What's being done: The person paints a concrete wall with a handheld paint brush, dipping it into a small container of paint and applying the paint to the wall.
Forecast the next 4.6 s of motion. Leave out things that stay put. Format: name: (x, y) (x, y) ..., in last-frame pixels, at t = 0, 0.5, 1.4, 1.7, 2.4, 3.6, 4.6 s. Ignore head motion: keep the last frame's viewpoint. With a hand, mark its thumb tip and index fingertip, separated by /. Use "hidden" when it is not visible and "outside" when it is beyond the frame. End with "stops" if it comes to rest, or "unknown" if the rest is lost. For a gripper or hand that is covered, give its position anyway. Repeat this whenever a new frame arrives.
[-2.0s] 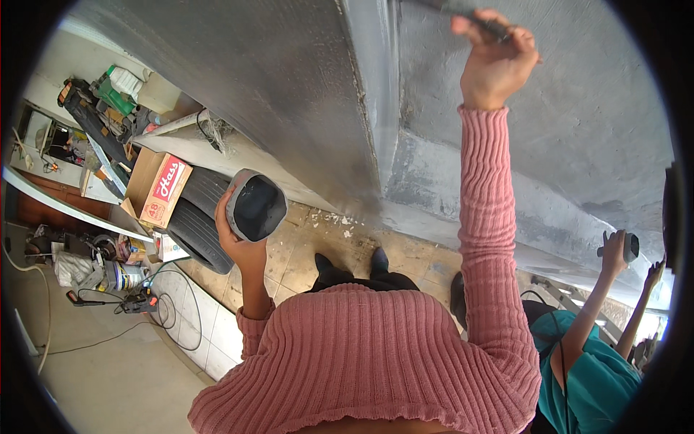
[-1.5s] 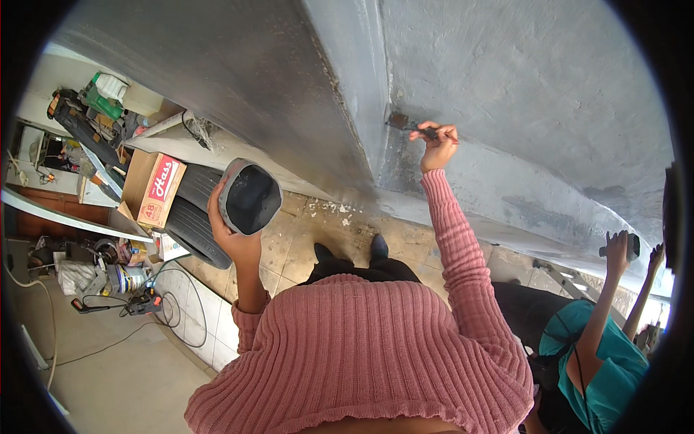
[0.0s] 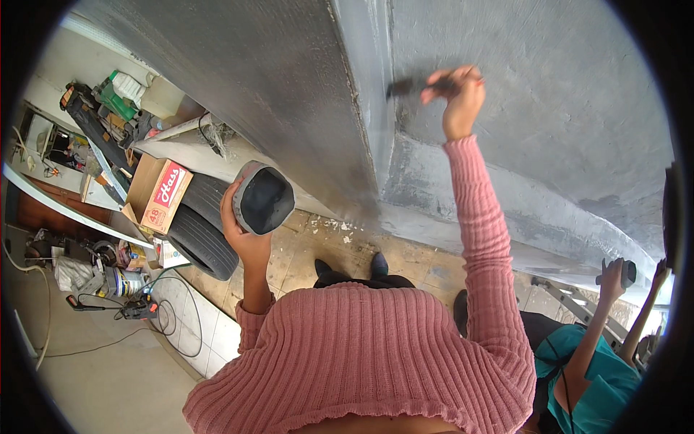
paint brush with dark handle: (428, 85) (419, 145) (417, 156) (418, 130) (417, 133) (441, 84) (433, 65)
small gray paint container: (262, 199) (262, 196) (253, 206) stops
left hand: (277, 210)/(235, 183) (275, 207)/(236, 181) (268, 216)/(226, 191) (271, 216)/(231, 193) (274, 217)/(234, 190) (271, 222)/(230, 198) (269, 219)/(230, 195)
right hand: (464, 76)/(456, 79) (456, 148)/(449, 152) (454, 161)/(446, 164) (452, 118)/(444, 123) (448, 124)/(442, 128) (489, 99)/(476, 102) (494, 43)/(478, 52)

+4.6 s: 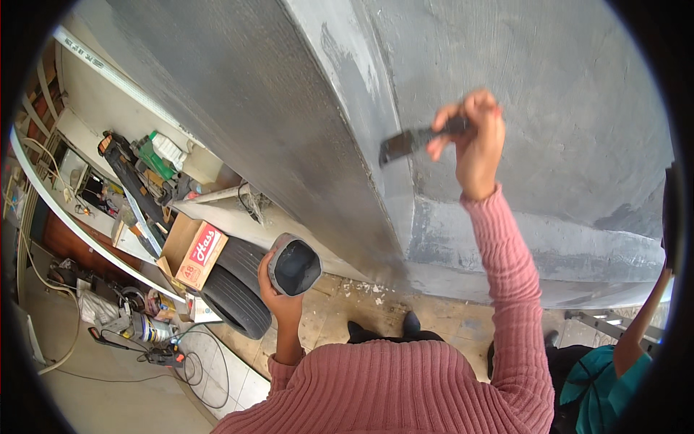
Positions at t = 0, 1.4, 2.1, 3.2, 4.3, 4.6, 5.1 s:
paint brush with dark handle: (432, 133) (446, 118) (424, 63) (437, 88) (409, 46) (441, 122) (419, 59)
small gray paint container: (294, 265) (290, 262) (280, 264) (296, 261) (281, 258) (274, 246) (272, 251)
left hand: (305, 275)/(271, 253) (302, 273)/(267, 250) (295, 274)/(259, 255) (308, 271)/(272, 249) (295, 267)/(257, 244) (291, 257)/(252, 236) (286, 263)/(249, 241)
right hand: (477, 102)/(466, 114) (507, 76)/(498, 92) (532, 63)/(508, 75) (536, 68)/(515, 79) (534, 38)/(504, 31) (475, 85)/(475, 103) (490, 57)/(475, 64)

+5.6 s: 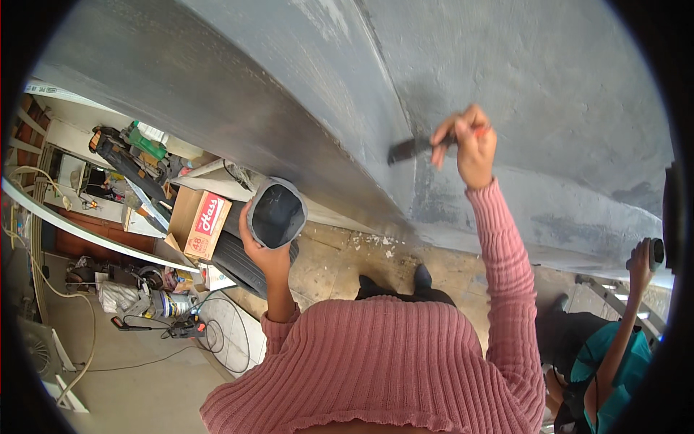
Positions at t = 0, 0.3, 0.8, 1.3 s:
paint brush with dark handle: (432, 142) (428, 30) (436, 218) (459, 239)
small gray paint container: (276, 214) (268, 223) (270, 237) (236, 236)
left hand: (294, 224)/(249, 203) (287, 232)/(241, 215) (288, 243)/(243, 228) (258, 235)/(205, 230)
right hand: (458, 118)/(459, 129) (555, 61)/(514, 49) (464, 218)/(461, 221) (505, 241)/(499, 243)

